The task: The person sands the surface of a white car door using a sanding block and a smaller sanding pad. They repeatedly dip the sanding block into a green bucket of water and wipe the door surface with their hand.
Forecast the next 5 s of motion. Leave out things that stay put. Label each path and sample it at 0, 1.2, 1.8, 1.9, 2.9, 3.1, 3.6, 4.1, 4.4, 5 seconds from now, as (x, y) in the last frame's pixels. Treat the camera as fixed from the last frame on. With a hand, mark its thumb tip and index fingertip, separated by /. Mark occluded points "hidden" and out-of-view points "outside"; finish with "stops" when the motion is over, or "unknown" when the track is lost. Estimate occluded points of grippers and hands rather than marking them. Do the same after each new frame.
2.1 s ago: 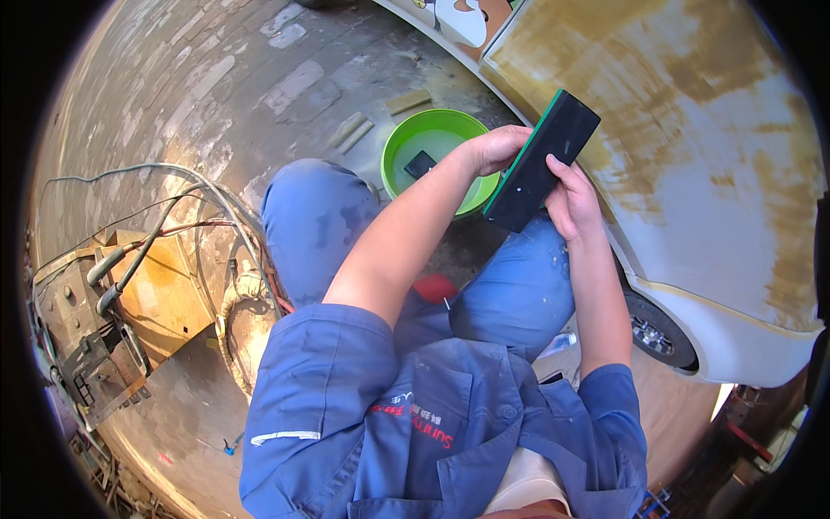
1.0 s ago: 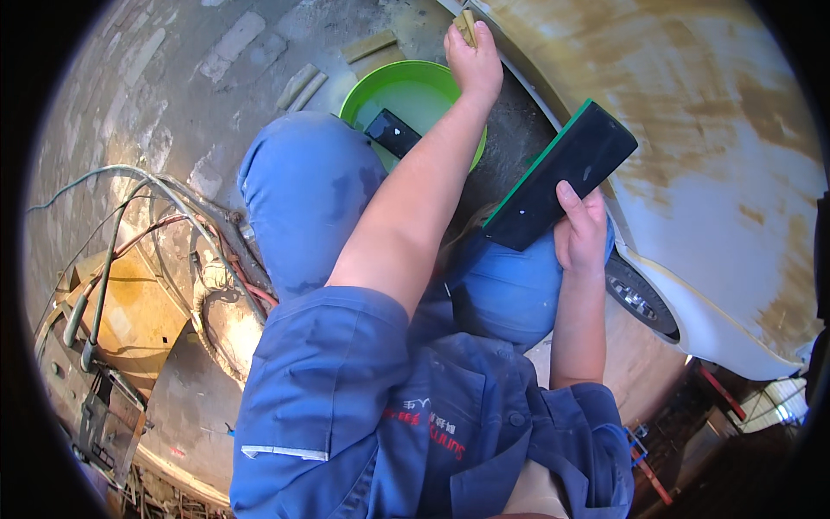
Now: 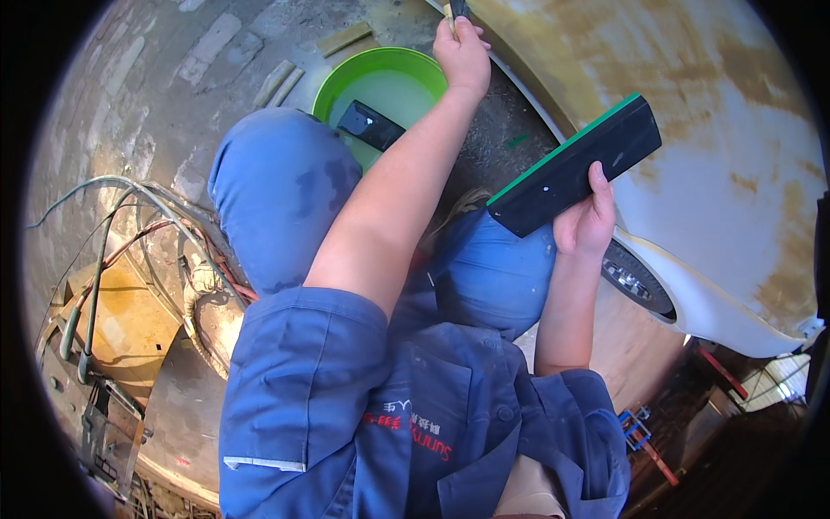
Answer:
large black and green sanding block: (573, 165) (597, 189) (587, 179) (587, 178) (584, 177) (583, 179) (580, 171) (575, 171) (578, 173) (606, 202)
small black and yellow sanding pad: (456, 13) (516, 79) (515, 67) (504, 55) (514, 68) (510, 62) (524, 70) (508, 50) (523, 74) (548, 116)
left hand: (471, 17)/(475, 24) (503, 35)/(512, 54) (494, 28)/(497, 47) (491, 28)/(497, 46) (496, 32)/(504, 56) (496, 32)/(504, 52) (527, 46)/(513, 66) (506, 25)/(495, 45) (534, 62)/(517, 75) (560, 96)/(538, 100)
right hand: (596, 168)/(594, 144) (615, 199)/(617, 173) (601, 186)/(605, 161) (603, 187)/(606, 162) (595, 185)/(600, 160) (591, 184)/(597, 161) (584, 184)/(592, 158) (574, 187)/(584, 161) (575, 188)/(585, 162) (625, 209)/(628, 188)

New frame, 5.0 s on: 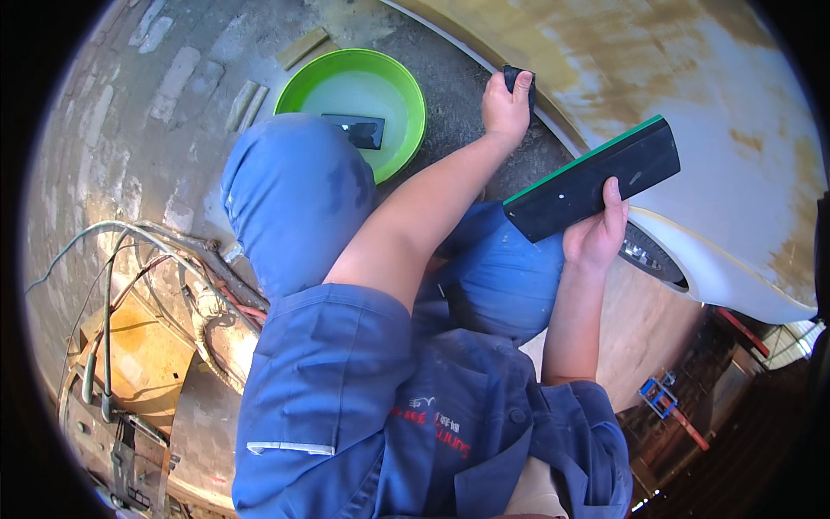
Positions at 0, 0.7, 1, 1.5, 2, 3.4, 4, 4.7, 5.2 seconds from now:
small black and yellow sanding pad: (521, 91) (464, 31) (519, 94) (530, 87) (539, 98) (507, 82) (559, 150) (554, 179) (553, 180)
left hand: (529, 68)/(508, 76) (464, 10)/(460, 29) (523, 60)/(506, 76) (543, 79)/(516, 89) (551, 93)/(518, 97) (519, 64)/(499, 79) (596, 120)/(587, 141) (533, 79)/(481, 28) (534, 140)/(543, 103)
right hand: (613, 183)/(616, 159) (611, 180)/(610, 153) (608, 177)/(609, 149) (603, 176)/(604, 148) (601, 176)/(605, 150) (600, 170)/(601, 143) (619, 176)/(615, 151) (613, 184)/(606, 161) (608, 183)/(598, 160)

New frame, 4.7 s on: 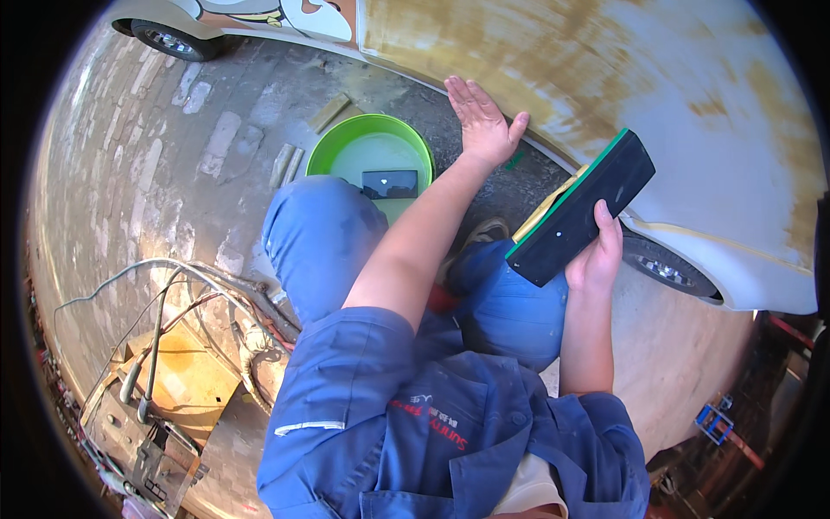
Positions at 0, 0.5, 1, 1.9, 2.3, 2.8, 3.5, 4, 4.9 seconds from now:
large black and green sanding block: (581, 208) (579, 208) (577, 205) (571, 198) (566, 195) (559, 188) (548, 192) (524, 183) (527, 181)
small black and yellow sanding pad: (546, 208) (546, 209) (543, 207) (535, 205) (528, 203) (516, 205) (508, 201) (479, 200) (481, 216)
left hand: (527, 118)/(468, 80) (542, 175)/(544, 138) (466, 80)/(401, 63) unknown
right hand: (602, 201)/(595, 181) (598, 201)/(588, 181) (599, 199)/(586, 180) (591, 192)/(575, 173) (582, 185)/(572, 169) (569, 181)/(564, 163) (566, 182)/(552, 165) (540, 180)/(525, 156) (547, 185)/(538, 166)

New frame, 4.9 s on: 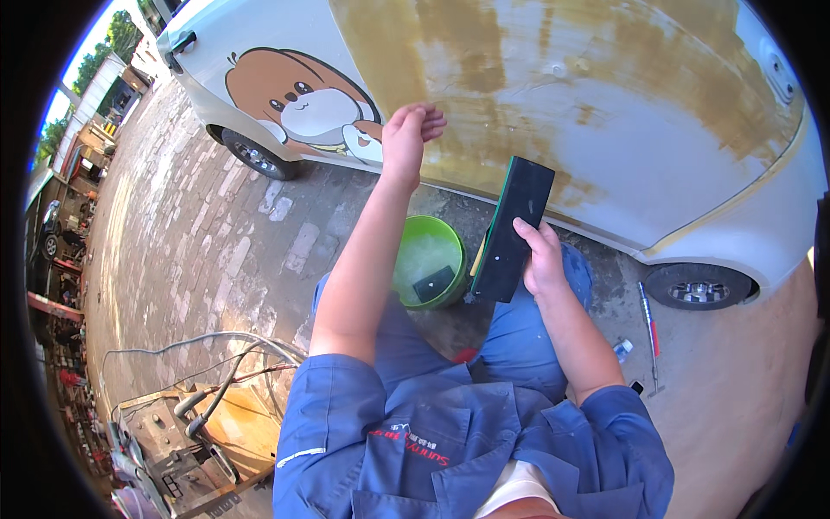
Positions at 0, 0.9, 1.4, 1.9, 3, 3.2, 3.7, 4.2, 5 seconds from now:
large black and green sanding block: (512, 228) (484, 241) (474, 222) (452, 242) (424, 252) (418, 267) stops
small black and yellow sanding pad: (481, 254) (497, 230) (504, 219) (525, 240) (529, 255) (518, 257) (483, 256) (488, 254) (710, 165)
left hand: (419, 111)/(432, 108) (476, 225)/(483, 217) (459, 211)/(469, 208) (457, 217)/(432, 214) (418, 250)/(403, 240) (440, 243)/(435, 238) (427, 257)/(434, 260) (502, 97)/(526, 109) (390, 206)/(390, 207)
right hand: (518, 221)/(512, 213) (487, 232)/(483, 231) (495, 228)/(504, 221) (523, 218)/(538, 214) (531, 245)/(512, 225) (534, 244)/(509, 223) (488, 241)/(469, 227) (490, 239)/(473, 210) (691, 161)/(718, 155)

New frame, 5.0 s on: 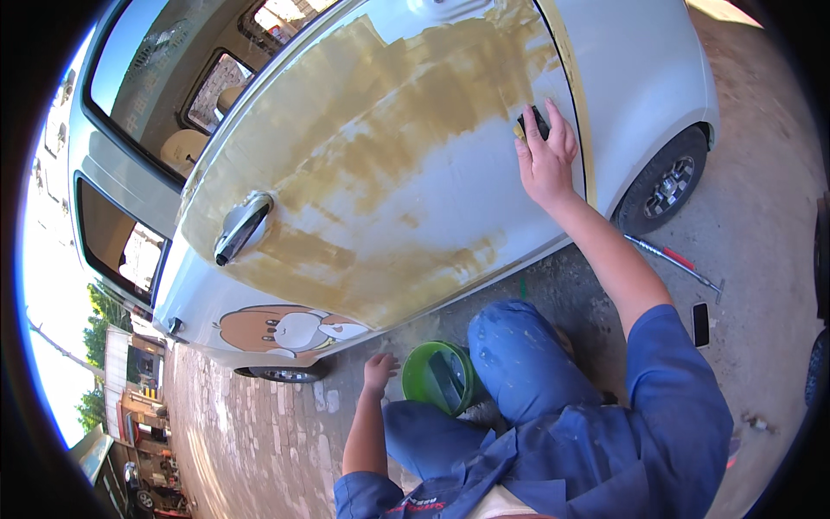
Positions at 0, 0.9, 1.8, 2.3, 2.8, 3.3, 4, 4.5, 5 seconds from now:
small black and yellow sanding pad: (533, 126) (532, 90) (527, 55) (498, 118) (512, 126) (518, 120) (506, 91) (511, 118) (501, 105)
left hand: (389, 357)/(392, 356) (400, 377)/(400, 379) (401, 379)/(400, 380) (397, 381)/(397, 383) (400, 377)/(399, 378) stops
right hand: (519, 143)/(528, 112) (520, 102)/(528, 60) (499, 98)/(513, 55) (494, 133)/(498, 91) (498, 141)/(497, 99) (506, 135)/(506, 97) (503, 118)/(498, 75) (502, 123)/(496, 81) (494, 121)/(484, 75)

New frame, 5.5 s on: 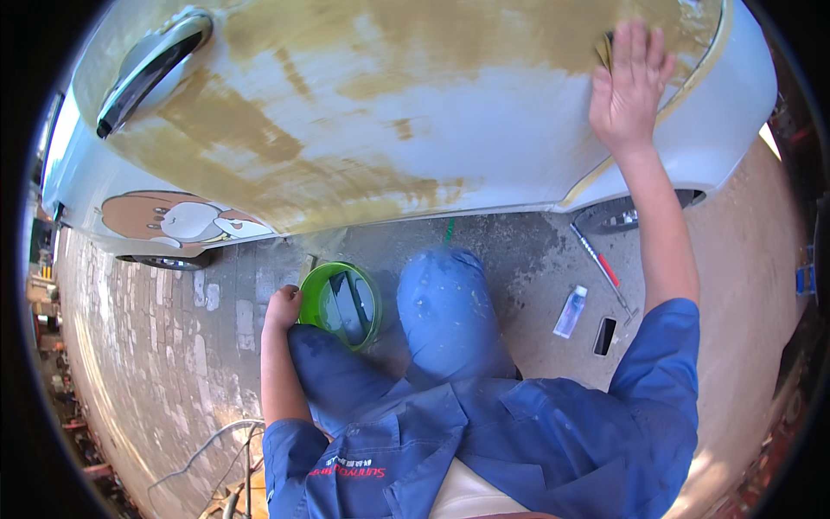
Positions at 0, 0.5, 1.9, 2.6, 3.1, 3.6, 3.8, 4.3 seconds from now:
small black and yellow sanding pad: (615, 53) (607, 33) (593, 107) (551, 88) (515, 74) (492, 70) (622, 7) outside
right hand: (600, 77)/(618, 37) (614, 62)/(619, 22) (571, 103)/(591, 66) unknown

